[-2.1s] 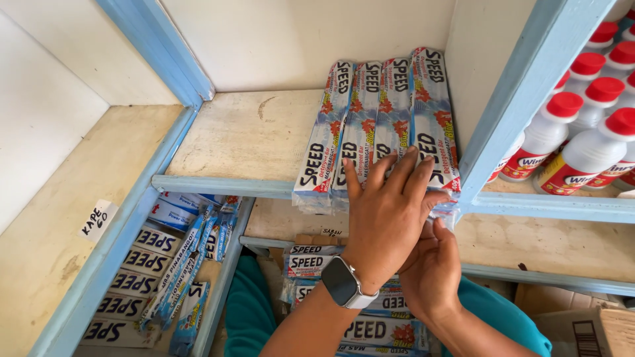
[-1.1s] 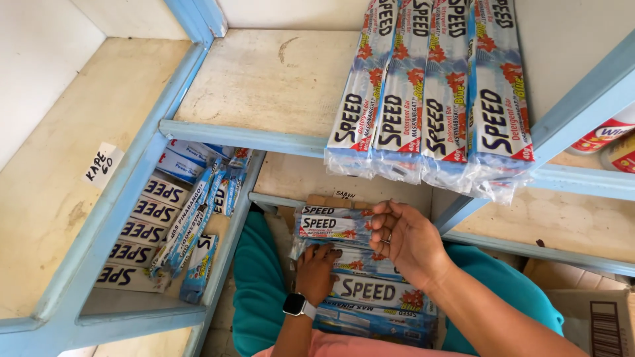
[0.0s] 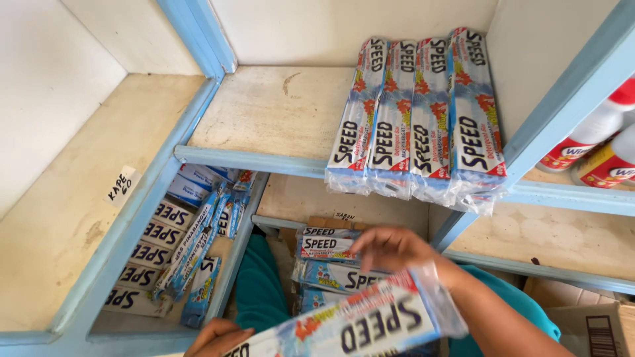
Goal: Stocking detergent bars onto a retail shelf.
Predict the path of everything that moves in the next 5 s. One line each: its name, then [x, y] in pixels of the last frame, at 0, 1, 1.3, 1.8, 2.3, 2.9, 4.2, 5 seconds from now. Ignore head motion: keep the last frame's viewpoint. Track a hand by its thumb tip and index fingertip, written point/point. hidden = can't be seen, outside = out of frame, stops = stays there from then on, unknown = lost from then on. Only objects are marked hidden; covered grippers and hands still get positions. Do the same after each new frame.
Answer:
Speed detergent bar, white and red wrapper: [322, 334] [421, 209] [431, 158] [436, 101] stops
Speed detergent bar, white and red wrapper: [352, 247] hidden hidden hidden hidden [361, 245] [355, 233] [374, 193]
left hand: [243, 350]/[251, 333] [395, 311]/[385, 265] [419, 252]/[412, 204] [426, 177]/[422, 143] [410, 213]/[413, 183] [345, 260]/[354, 238] [365, 328]/[328, 269] [370, 304]/[344, 227]
right hand: [368, 253]/[358, 249] [457, 222]/[401, 209] [461, 218]/[422, 206] [450, 208]/[420, 220] [438, 202]/[415, 210] [404, 210]/[401, 218] [366, 269]/[347, 258] [403, 227]/[381, 199]

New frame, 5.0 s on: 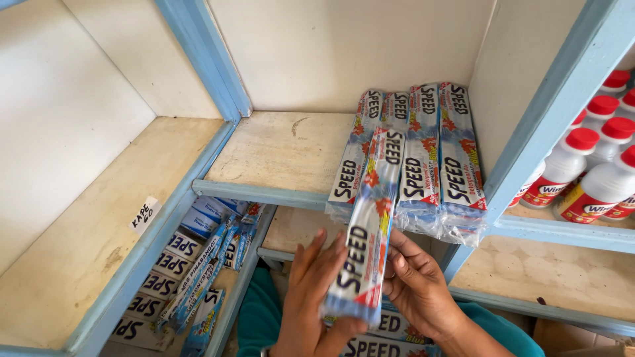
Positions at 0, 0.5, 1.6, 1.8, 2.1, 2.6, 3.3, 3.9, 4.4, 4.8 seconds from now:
Speed detergent bar, white and red wrapper: [371, 223] [388, 146] [386, 142] stops
Speed detergent bar, white and red wrapper: hidden hidden [366, 266] [366, 266] [366, 273] [360, 288] [342, 319] [308, 309] [343, 268] [330, 258]
left hand: [363, 324]/[341, 251] [388, 216]/[379, 175] [370, 241]/[362, 226] [355, 258]/[352, 245] [366, 288]/[354, 257] [355, 308]/[357, 276] [340, 343]/[334, 310] [334, 343]/[289, 315] outside/[280, 352] [287, 309]/[301, 288]
right hand: [398, 255]/[379, 229] [400, 247]/[373, 238] [418, 234]/[404, 233] [416, 235]/[404, 235] [412, 238]/[398, 237] [405, 242]/[392, 241] [392, 252]/[382, 250] [322, 337]/[315, 307] [355, 275]/[337, 269] [356, 264]/[340, 237]

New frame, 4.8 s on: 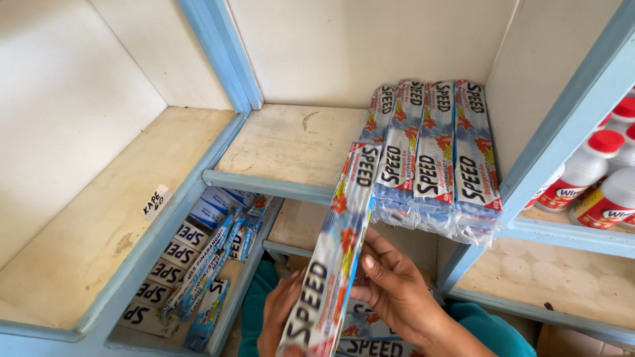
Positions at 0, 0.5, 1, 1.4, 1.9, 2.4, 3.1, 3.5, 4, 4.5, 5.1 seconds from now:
Speed detergent bar, white and red wrapper: [335, 248] [367, 142] stops
Speed detergent bar, white and red wrapper: hidden [368, 314] [368, 314] [368, 314] [368, 314] [357, 327] [381, 262] [438, 244] [461, 239] [488, 156] [481, 139]
left hand: [289, 297]/[304, 278] [341, 185]/[337, 160] [352, 182]/[328, 150] [393, 220]/[367, 186] [362, 308]/[365, 284] [350, 348]/[362, 314] [367, 318]/[331, 278] [374, 334]/[378, 325] [412, 341]/[419, 320] [477, 254]/[473, 210] [471, 216]/[471, 182]
right hand: [364, 254]/[347, 227] [395, 238]/[382, 212] [402, 259]/[397, 232] [396, 241]/[422, 198] [394, 259]/[395, 240] [373, 299]/[363, 285] [369, 322]/[363, 292] [443, 268]/[418, 261] [490, 237]/[451, 232] [502, 245]/[473, 232] [485, 244]/[471, 238]

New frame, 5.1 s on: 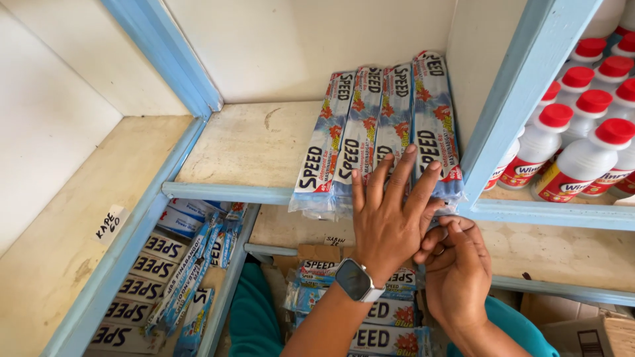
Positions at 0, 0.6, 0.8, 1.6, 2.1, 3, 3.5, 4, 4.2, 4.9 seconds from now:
Speed detergent bar with blue back: hidden hidden outside outside [348, 319] [280, 314] [361, 235] [386, 236] [387, 203] [393, 125]
left hand: [439, 201]/[434, 166] [376, 268]/[379, 248] [365, 315]/[362, 292] outside/[372, 349] [358, 336]/[363, 302] [320, 331]/[278, 300] [351, 332]/[350, 308] [375, 333]/[374, 301] [393, 317]/[377, 254] [403, 196]/[394, 159]
right hand: [459, 227]/[444, 223] [380, 265]/[375, 257] [373, 309]/[364, 283] [369, 310]/[355, 274] [372, 302]/[358, 266] [346, 355]/[317, 299] [363, 319]/[345, 279] [418, 288]/[370, 238] [430, 269]/[380, 226] [424, 254]/[429, 243]

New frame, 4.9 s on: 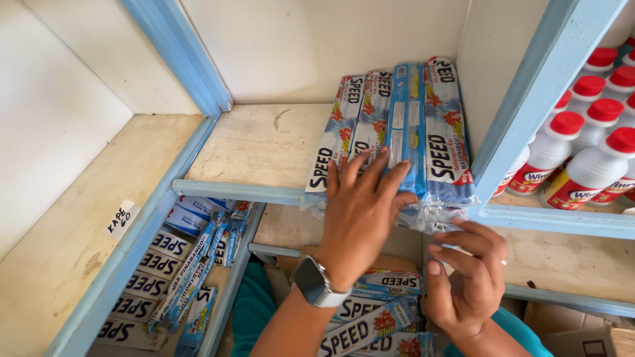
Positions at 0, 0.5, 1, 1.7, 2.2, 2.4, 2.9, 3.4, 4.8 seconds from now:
Speed Blue detergent bar, large logo: [359, 332] [359, 332] [336, 328] [334, 322] [328, 300] [343, 283] [340, 244] [352, 172] [361, 130]
left hand: [413, 199]/[406, 162] [421, 217]/[416, 188] [375, 295]/[373, 272] [347, 348]/[333, 314] [351, 349]/[307, 309] [335, 349]/[333, 342] [321, 321]/[309, 313] [351, 246]/[332, 207] [338, 187]/[347, 172]
right hand: [433, 256]/[439, 246] [398, 240]/[442, 193] [357, 310]/[355, 291] [389, 294]/[393, 291] [345, 303]/[339, 295] [364, 263]/[347, 253] [372, 248]/[349, 232] [393, 248]/[376, 215] [397, 244]/[382, 231]

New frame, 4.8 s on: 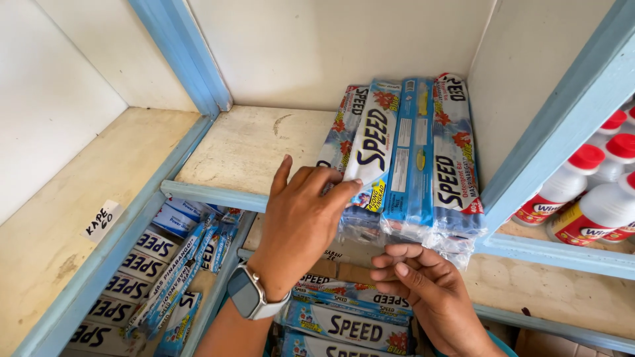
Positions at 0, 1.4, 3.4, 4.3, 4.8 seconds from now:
Speed Blue detergent bar, large logo: hidden hidden [286, 277] [337, 149] [339, 136]
left hand: [344, 201]/[355, 186] [318, 299]/[310, 279] outside [318, 203]/[307, 172] [338, 186]/[324, 158]
right hand: [403, 265]/[388, 250] [357, 322]/[345, 289] [313, 243]/[288, 240] [360, 239]/[344, 221] [390, 251]/[380, 247]

